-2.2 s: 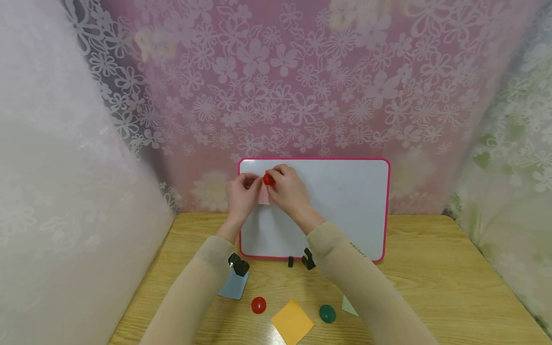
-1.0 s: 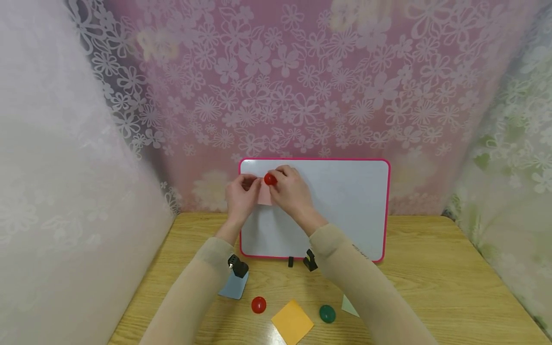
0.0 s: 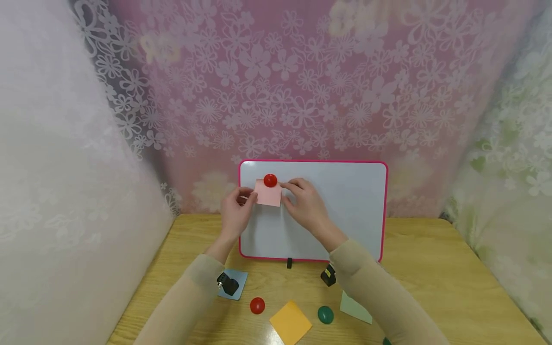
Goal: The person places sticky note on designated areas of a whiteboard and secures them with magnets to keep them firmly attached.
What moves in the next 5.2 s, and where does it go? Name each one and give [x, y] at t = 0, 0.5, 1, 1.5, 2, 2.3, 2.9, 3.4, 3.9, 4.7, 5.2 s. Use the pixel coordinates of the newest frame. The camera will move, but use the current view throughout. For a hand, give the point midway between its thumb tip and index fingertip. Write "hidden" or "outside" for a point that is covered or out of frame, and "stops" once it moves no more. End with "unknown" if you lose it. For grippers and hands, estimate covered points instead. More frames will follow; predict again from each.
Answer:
left hand: [262, 192] [259, 212] [255, 237] [253, 249] [253, 261] [248, 264] [242, 267] stops
right hand: [288, 192] [297, 208] [305, 223] [307, 232] [313, 246] [315, 258] [322, 270] [327, 273] [329, 279] [329, 309] [330, 316]

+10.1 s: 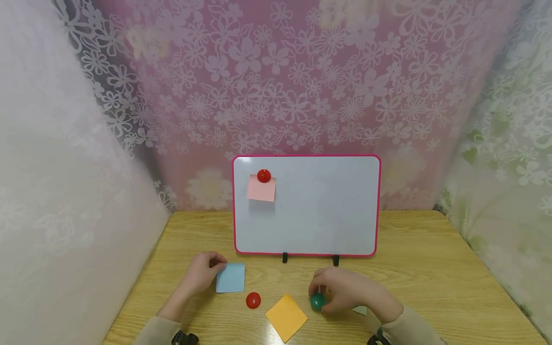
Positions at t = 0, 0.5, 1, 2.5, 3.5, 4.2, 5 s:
blue sticky note: [230, 279] [232, 278] [238, 275] [257, 269] [266, 267] [282, 263] [295, 261]
round green magnet: [317, 302] [317, 299] [317, 295] [320, 286] [324, 281] [324, 269] [323, 264]
left hand: [232, 264] [233, 262] [238, 260] [255, 257] [265, 255] [281, 250] [293, 247]
right hand: [322, 303] [321, 300] [320, 298] [324, 288] [327, 283] [326, 271] [324, 265]

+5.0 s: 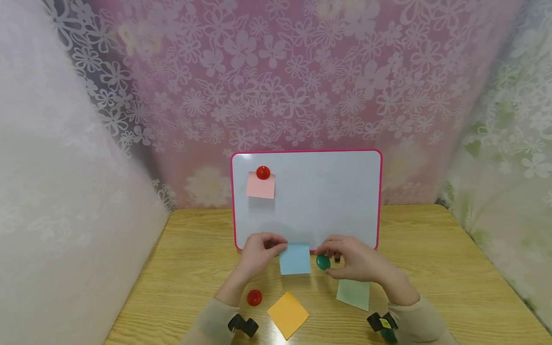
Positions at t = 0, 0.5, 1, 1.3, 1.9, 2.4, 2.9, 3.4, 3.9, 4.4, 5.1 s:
blue sticky note: [295, 259] [303, 255] [307, 252] [308, 249] [310, 241] [310, 237] [311, 234] [311, 230] [311, 226] [313, 224] [315, 218]
round green magnet: [323, 262] [323, 254] [325, 245] [325, 244] [329, 238] [328, 236] [328, 232] [328, 230] [328, 227] [328, 223] [330, 216]
left hand: [293, 244] [301, 241] [305, 238] [306, 236] [308, 229] [309, 224] [309, 220] [309, 217] [310, 213] [312, 211] [315, 205]
right hand: [325, 263] [326, 256] [328, 247] [329, 247] [331, 241] [331, 239] [332, 235] [331, 231] [331, 229] [332, 226] [333, 219]

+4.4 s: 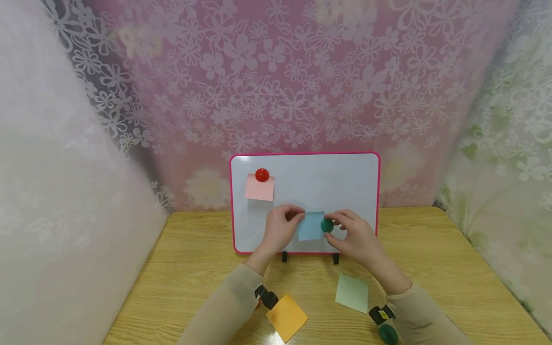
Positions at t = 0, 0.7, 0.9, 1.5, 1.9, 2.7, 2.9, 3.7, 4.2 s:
blue sticky note: [311, 226] [314, 220] [315, 217] [315, 212] [314, 204] [310, 197] [310, 195] [308, 192] [306, 191]
round green magnet: [327, 225] [329, 218] [329, 215] [329, 209] [326, 201] [319, 189] [318, 187] [315, 181] [313, 180]
left hand: [311, 213] [314, 206] [315, 204] [316, 198] [316, 192] [314, 184] [313, 181] [311, 177] [309, 176]
right hand: [331, 228] [332, 220] [333, 218] [332, 211] [329, 202] [323, 189] [322, 187] [319, 182] [317, 180]

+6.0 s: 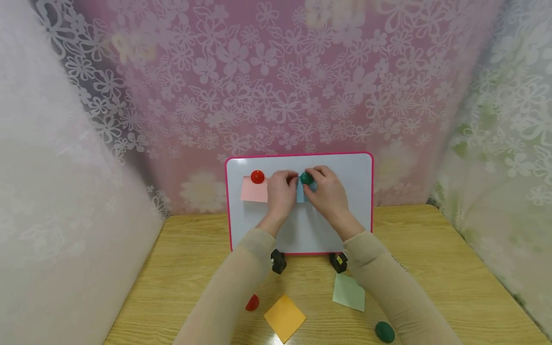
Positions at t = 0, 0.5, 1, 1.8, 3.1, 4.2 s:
left hand: [304, 176] [304, 176] [303, 176] [303, 176] [306, 185] [312, 222]
right hand: [312, 178] [311, 178] [311, 178] [312, 178] [317, 186] [321, 210]

